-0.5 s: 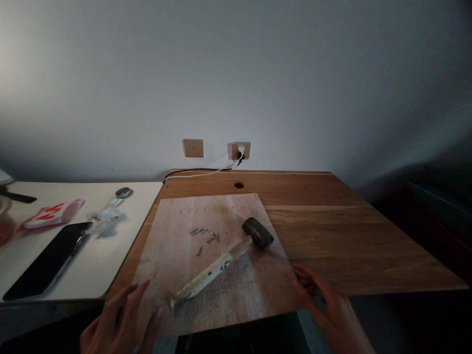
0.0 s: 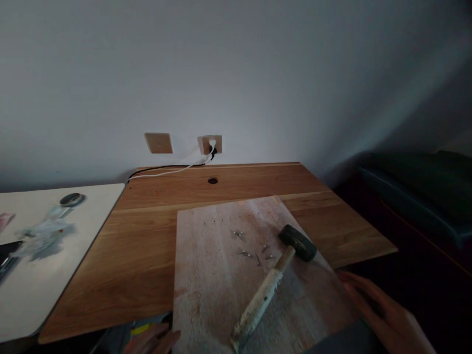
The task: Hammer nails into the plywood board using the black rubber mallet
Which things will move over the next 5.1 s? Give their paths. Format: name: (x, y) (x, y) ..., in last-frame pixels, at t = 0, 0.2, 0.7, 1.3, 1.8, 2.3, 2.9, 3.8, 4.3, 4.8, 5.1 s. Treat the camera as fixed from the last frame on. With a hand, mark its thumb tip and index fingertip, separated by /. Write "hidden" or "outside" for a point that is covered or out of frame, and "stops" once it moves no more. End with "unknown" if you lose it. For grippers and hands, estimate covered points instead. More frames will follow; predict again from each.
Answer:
black rubber mallet with pale handle: (281, 265) (281, 265) (281, 265) (281, 265) (281, 265) (281, 265) (281, 265) (293, 269) (298, 262) (303, 256) (305, 254)
small metal nail: hidden hidden hidden hidden hidden hidden hidden hidden (250, 252) (252, 210) (264, 204)
right hand: (345, 289)/(336, 279) (355, 288)/(345, 282) (353, 292)/(349, 295) (284, 295)/(271, 270) (277, 290)/(266, 270) (277, 290)/(266, 270) (272, 284)/(261, 265) (291, 298)/(276, 296) unknown

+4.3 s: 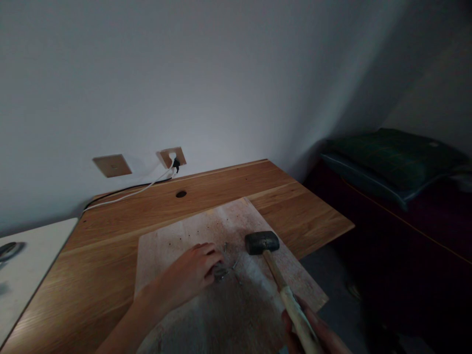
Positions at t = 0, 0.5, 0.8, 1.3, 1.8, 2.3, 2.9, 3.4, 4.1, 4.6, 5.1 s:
black rubber mallet with pale handle: (267, 263) (272, 255) (275, 252) (268, 257) (268, 259) (271, 260) (276, 253) (281, 247) stops
small metal nail: (218, 265) (216, 220) (230, 210) (230, 214) (231, 215) (230, 213) (229, 213) (235, 211) stops
left hand: (206, 271)/(219, 272) (217, 226)/(223, 224) (232, 215)/(235, 213) (232, 215)/(236, 214) (232, 216)/(236, 216) (230, 215)/(234, 213) (231, 215)/(234, 214) (233, 212)/(238, 212) (233, 215)/(237, 214) (234, 215)/(237, 214) (237, 214)/(237, 209)

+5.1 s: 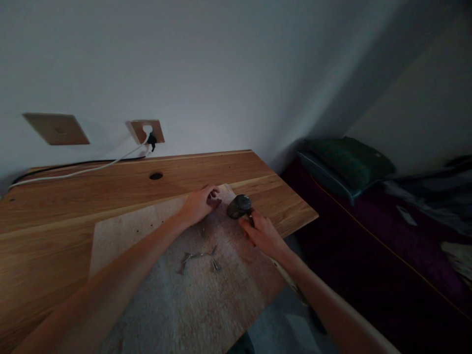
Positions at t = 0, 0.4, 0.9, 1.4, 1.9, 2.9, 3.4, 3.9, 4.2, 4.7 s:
black rubber mallet with pale handle: (256, 234) (256, 234) (256, 235) (254, 221) (248, 212) (253, 231) stops
small metal nail: (204, 231) (204, 231) (204, 231) (204, 231) (204, 231) (204, 231) (202, 227) (203, 217) (201, 199) (203, 202)
left hand: (218, 201)/(218, 196) (217, 200)/(217, 201) (215, 201)/(218, 201) (213, 203)/(217, 202) (213, 203)/(217, 202) (213, 203)/(216, 201) (196, 235)/(196, 231) (196, 227)/(201, 226) (199, 206)/(204, 205) (200, 205)/(206, 204)
right hand: (241, 219)/(242, 223) (241, 219)/(242, 222) (241, 219)/(242, 223) (237, 210)/(240, 214) (231, 202)/(232, 204) (240, 217)/(240, 211) unknown

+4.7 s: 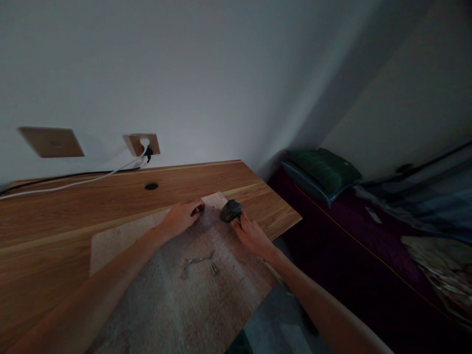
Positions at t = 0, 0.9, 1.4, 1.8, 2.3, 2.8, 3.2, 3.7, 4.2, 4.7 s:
black rubber mallet with pale handle: (247, 236) (230, 226) (238, 231) (242, 240) (242, 239) (242, 240) (242, 240) (221, 230) (228, 233) (239, 243)
small metal nail: (187, 261) (187, 261) (187, 261) (193, 243) (200, 225) (191, 209) (190, 213) (190, 213) (192, 215) (195, 216)
left hand: (197, 213)/(203, 212) (198, 213)/(206, 201) (200, 214)/(206, 203) (191, 264)/(195, 251) (193, 234)/(199, 236) (190, 214)/(194, 216) (188, 218)/(192, 217) (188, 219)/(196, 208) (188, 219)/(194, 208) (198, 264)/(205, 262)
right hand: (233, 221)/(233, 215) (215, 214)/(214, 211) (223, 220)/(221, 217) (227, 226)/(225, 221) (228, 227)/(226, 223) (228, 226)/(227, 225) (228, 226)/(227, 224) (208, 219)/(208, 219) (214, 223)/(213, 223) (226, 231)/(223, 228)

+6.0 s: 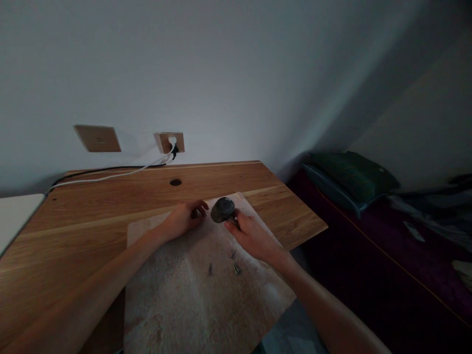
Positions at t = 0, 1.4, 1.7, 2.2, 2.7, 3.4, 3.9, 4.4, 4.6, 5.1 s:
black rubber mallet with pale handle: (241, 235) (249, 245) (250, 245) (250, 245) (250, 244) (224, 234) (242, 241) (251, 244) stops
small metal nail: (210, 268) hidden (192, 212) (196, 216) (194, 216) (190, 219) stops
small metal nail: (233, 255) (233, 255) (233, 255) (233, 255) (233, 255) (233, 255) (233, 255) (210, 239) (201, 233) (180, 219)
left hand: (200, 218)/(207, 212) (203, 264)/(199, 270) (189, 221)/(191, 224) (189, 221)/(194, 225) (194, 221)/(197, 222) (189, 224)/(199, 211) (189, 223)/(198, 211) (232, 260)/(231, 266) (233, 263)/(228, 270) (184, 224)/(188, 223)
right hand: (228, 223)/(227, 222) (237, 233)/(235, 229) (236, 233)/(235, 228) (236, 233)/(235, 227) (236, 233)/(234, 229) (209, 224)/(209, 222) (224, 229)/(223, 228) (238, 234)/(236, 231) stops

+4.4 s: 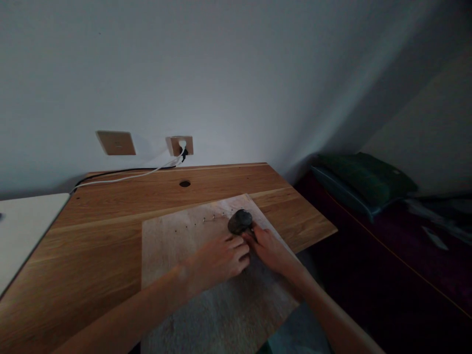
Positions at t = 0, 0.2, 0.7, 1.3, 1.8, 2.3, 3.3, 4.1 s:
black rubber mallet with pale handle: (258, 245) (258, 245) (258, 245) (257, 246) (253, 243) (221, 230) (244, 242) (244, 242)
small metal nail: (219, 239) (210, 233) (189, 219) (188, 221) (190, 222) (188, 221) (187, 227) hidden
small metal nail: (244, 269) (244, 269) (244, 269) (244, 269) (244, 269) (244, 269) hidden (180, 223)
left hand: (240, 260)/(239, 266) (240, 263)/(236, 269) (194, 224)/(197, 223) (193, 224)/(195, 224) (191, 226)/(193, 227) (189, 226)/(197, 209) (245, 275)/(240, 278) (183, 225)/(187, 224)
right hand: (245, 235)/(243, 231) (245, 235)/(244, 233) (245, 234)/(243, 231) (244, 233)/(242, 232) (239, 234)/(238, 237) (206, 227)/(207, 226) (230, 234)/(229, 234) (230, 235)/(229, 235)

